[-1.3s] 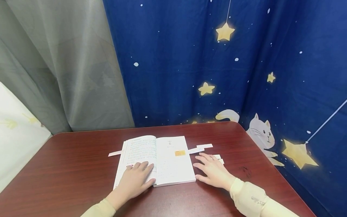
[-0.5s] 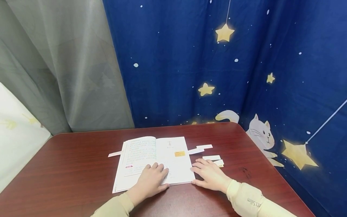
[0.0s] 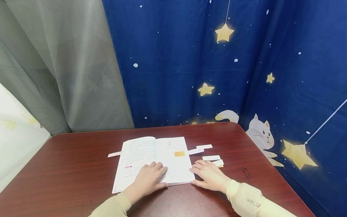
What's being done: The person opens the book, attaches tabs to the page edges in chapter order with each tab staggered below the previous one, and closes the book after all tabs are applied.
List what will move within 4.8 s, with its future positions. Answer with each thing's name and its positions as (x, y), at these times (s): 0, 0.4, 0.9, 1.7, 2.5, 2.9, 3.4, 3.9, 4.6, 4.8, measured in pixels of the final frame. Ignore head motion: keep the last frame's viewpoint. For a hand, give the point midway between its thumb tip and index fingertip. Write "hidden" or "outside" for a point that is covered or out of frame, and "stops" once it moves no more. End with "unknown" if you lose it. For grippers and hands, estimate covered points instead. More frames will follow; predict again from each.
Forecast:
left hand: (164, 178) (163, 177) (161, 176) (160, 172) (146, 168) (149, 176) (155, 182) (158, 181) (156, 179) (155, 179)

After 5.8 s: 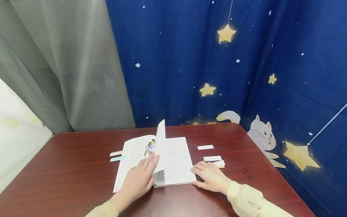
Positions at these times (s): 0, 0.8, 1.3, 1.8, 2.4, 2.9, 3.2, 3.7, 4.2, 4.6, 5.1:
left hand: (152, 166) (145, 163) (144, 165) (143, 171) (138, 174) (135, 177) (133, 177) (132, 177) (131, 178) stops
right hand: (189, 178) (189, 178) (189, 178) (189, 178) (177, 163) (155, 151) (152, 151) (150, 153) (149, 152) (148, 153) (149, 158)

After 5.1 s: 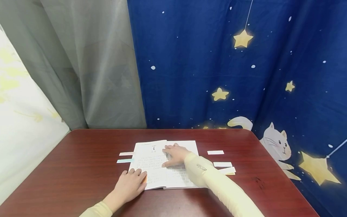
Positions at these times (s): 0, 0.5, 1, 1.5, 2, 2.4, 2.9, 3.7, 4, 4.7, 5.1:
left hand: (142, 179) (142, 179) (142, 178) (140, 179) (140, 179) (140, 180) (141, 180) (142, 176) (145, 171) (171, 160) (191, 161)
right hand: (159, 158) (159, 159) (159, 161) (159, 170) (158, 177) (157, 180) (157, 181) (163, 176) (173, 172) (200, 162) (212, 164)

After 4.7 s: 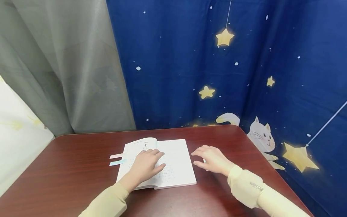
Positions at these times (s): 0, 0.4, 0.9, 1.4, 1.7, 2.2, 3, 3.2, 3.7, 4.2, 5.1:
yellow sticky tab: (213, 166) (213, 166) (213, 166) (216, 167) (216, 167) (216, 167) (216, 168) (216, 168) (216, 168) (215, 168) (202, 161)
yellow sticky tab: (217, 169) (217, 169) (217, 169) (216, 168) (216, 168) (216, 168) (216, 169) (216, 169) (215, 170) (214, 170) (202, 163)
left hand: (161, 160) (180, 160) (198, 165) (206, 169) (205, 171) (203, 171) (203, 169) (203, 168) (203, 169) (203, 167) (189, 160)
right hand: (190, 160) (201, 161) (213, 164) (216, 168) (216, 169) (216, 170) (215, 169) (215, 170) (215, 171) (216, 170) (205, 162)

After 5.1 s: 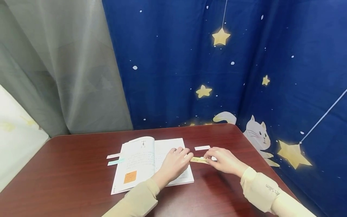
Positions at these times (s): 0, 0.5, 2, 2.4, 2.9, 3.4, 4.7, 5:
yellow sticky tab: (199, 160) (197, 162) (191, 162) (190, 163) (190, 164) (192, 163) (195, 162) (195, 161)
yellow sticky tab: (199, 161) (197, 162) (191, 162) (189, 163) (190, 164) (192, 164) (195, 163) (195, 162)
left hand: (186, 159) (185, 160) (177, 165) (178, 165) (178, 166) (182, 165) (186, 165) (185, 164)
right hand: (203, 161) (198, 162) (192, 163) (192, 162) (192, 163) (195, 162) (200, 161) (199, 161)

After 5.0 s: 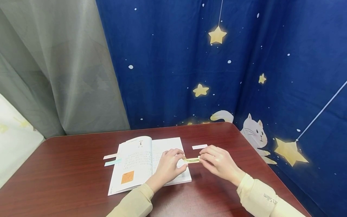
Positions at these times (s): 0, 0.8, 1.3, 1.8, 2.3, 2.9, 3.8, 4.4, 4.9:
yellow sticky tab: (192, 160) (200, 154) (207, 151) (209, 151) (208, 152) (204, 154) (195, 153) (193, 153) (191, 156)
yellow sticky tab: (192, 162) (202, 163) (213, 170) stops
left hand: (183, 163) (190, 165) (202, 171) (202, 173) (203, 173) (196, 175) (169, 158) (172, 158) (175, 161)
right hand: (196, 161) (204, 155) (213, 153) (214, 153) (213, 153) (208, 154) (198, 153) (194, 151) (193, 155)

